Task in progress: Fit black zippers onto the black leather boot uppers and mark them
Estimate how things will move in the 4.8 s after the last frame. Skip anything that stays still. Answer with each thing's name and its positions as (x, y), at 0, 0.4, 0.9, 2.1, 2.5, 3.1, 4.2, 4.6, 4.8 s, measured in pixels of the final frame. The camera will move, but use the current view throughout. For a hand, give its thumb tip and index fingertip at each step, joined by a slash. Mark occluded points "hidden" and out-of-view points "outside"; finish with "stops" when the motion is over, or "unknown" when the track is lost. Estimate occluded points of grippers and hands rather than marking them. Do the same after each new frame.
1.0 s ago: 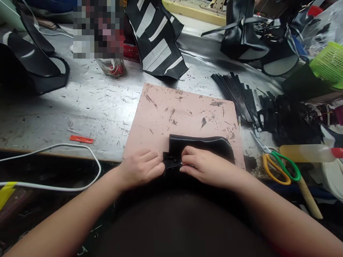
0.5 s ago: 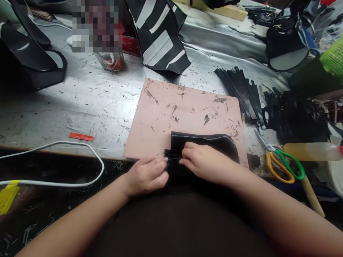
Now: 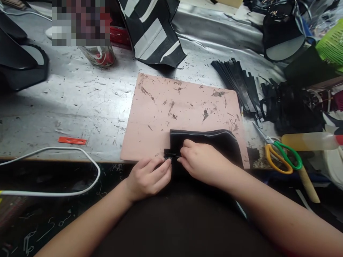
black leather boot upper: (203, 151) (203, 151) (199, 149) (198, 147) (197, 147) (197, 147) (198, 146) stops
left hand: (167, 167)/(170, 169) (169, 167)/(169, 169) (171, 177)/(178, 161) (178, 170)/(189, 162) (179, 172)/(191, 161) (188, 167)/(197, 157) (202, 170)/(211, 165) (198, 163)/(206, 163) (199, 165)/(208, 162)
right hand: (180, 158)/(184, 161) (180, 157)/(183, 160) (193, 156)/(198, 158) (202, 157)/(205, 162) (201, 156)/(206, 163) (202, 158)/(206, 161) (216, 158)/(218, 161) (221, 157)/(223, 166) (221, 154)/(222, 162)

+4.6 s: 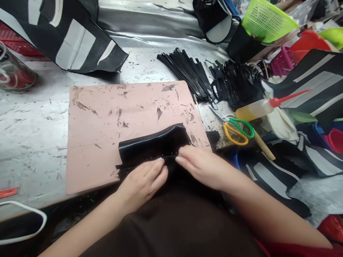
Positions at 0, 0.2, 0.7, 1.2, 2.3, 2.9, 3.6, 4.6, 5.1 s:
black leather boot upper: (158, 152) (158, 152) (156, 151) (160, 151) (163, 153) (160, 161) (158, 160) (155, 167) (169, 166)
white marking pen: (196, 101) (196, 101) (196, 101) (196, 101) (196, 101) (203, 156) (173, 152) (175, 153) (200, 128)
left hand: (156, 174)/(167, 169) (158, 175)/(169, 167) (163, 172)/(175, 166) (170, 173)/(175, 169) (165, 178)/(175, 168) (167, 181)/(171, 170) (138, 186)/(149, 175) (128, 181)/(119, 174) (134, 174)/(128, 172)
right hand: (177, 160)/(182, 167) (180, 154)/(185, 161) (181, 157)/(187, 159) (197, 164)/(204, 167) (207, 119)/(207, 118) (186, 151)/(184, 150) (165, 148)/(168, 152) (170, 148)/(172, 153) (191, 131)/(200, 135)

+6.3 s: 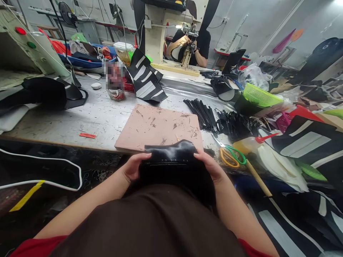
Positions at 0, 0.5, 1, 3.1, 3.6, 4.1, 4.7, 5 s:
black leather boot upper: (171, 161) (173, 164) (173, 158) (161, 152) (159, 152) (160, 149) (159, 145) (157, 146)
left hand: (151, 155)/(157, 158) (143, 160)/(154, 163) (149, 161)/(155, 168) (108, 140)/(143, 140) (105, 141)/(138, 138) (108, 134)/(146, 134) (111, 139)/(140, 136) (110, 139)/(140, 138)
right hand: (193, 154)/(186, 147) (192, 163)/(188, 142) (186, 166)/(178, 160) unknown

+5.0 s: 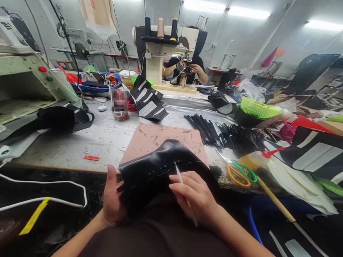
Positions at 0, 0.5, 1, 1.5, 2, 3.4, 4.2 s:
black leather boot upper: (163, 171) (162, 173) (160, 196) (162, 210) (164, 211) (182, 209) (179, 211)
white marking pen: (185, 193) (188, 198) (183, 184) (178, 191) (178, 188) (179, 179) (178, 185)
left hand: (117, 166)/(146, 163) (114, 169)/(153, 168) (142, 192)/(161, 191) (157, 212)/(164, 195) (159, 210)/(163, 195) (164, 194)/(165, 195) (166, 193)/(163, 198)
right hand: (177, 190)/(171, 189) (181, 193)/(172, 193) (172, 197)/(169, 194) (170, 192)/(162, 195) (170, 190)/(165, 192) (169, 186)/(172, 183) (168, 193)/(170, 187)

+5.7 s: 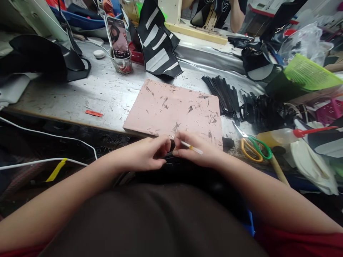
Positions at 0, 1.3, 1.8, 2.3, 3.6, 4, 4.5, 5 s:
black leather boot upper: (185, 171) (184, 170) (179, 174) (176, 156) (183, 114) (178, 120) (174, 118) (172, 120)
white marking pen: (188, 146) (192, 144) (189, 155) (193, 177) (198, 124) (180, 135) (210, 115) (210, 115)
left hand: (162, 161)/(167, 155) (168, 157)/(167, 156) (170, 155)/(164, 160) (162, 177)/(163, 177) (166, 132)/(172, 131) (157, 131)/(163, 130) (146, 123)/(141, 120) (146, 124)/(162, 126)
right hand: (175, 152)/(179, 148) (177, 153)/(181, 148) (180, 163)/(178, 156) (182, 174)/(186, 184) (185, 128)/(182, 134) (180, 136)/(174, 136) (194, 116)/(203, 115) (197, 116)/(201, 119)

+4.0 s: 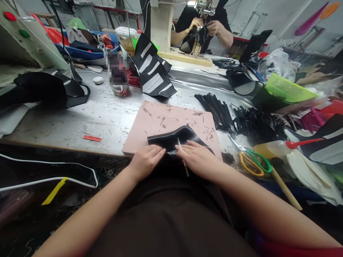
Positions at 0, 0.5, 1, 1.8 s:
black leather boot upper: (180, 141) (176, 142) (175, 146) (184, 156)
white marking pen: (183, 157) (210, 138) (210, 140) (210, 181)
left hand: (160, 154)/(165, 152) (149, 148)/(143, 144) (150, 152)/(165, 152) (148, 159)/(175, 148)
right hand: (183, 158)/(177, 158) (195, 139)/(204, 137) (198, 140)/(202, 143) (196, 173)/(196, 176)

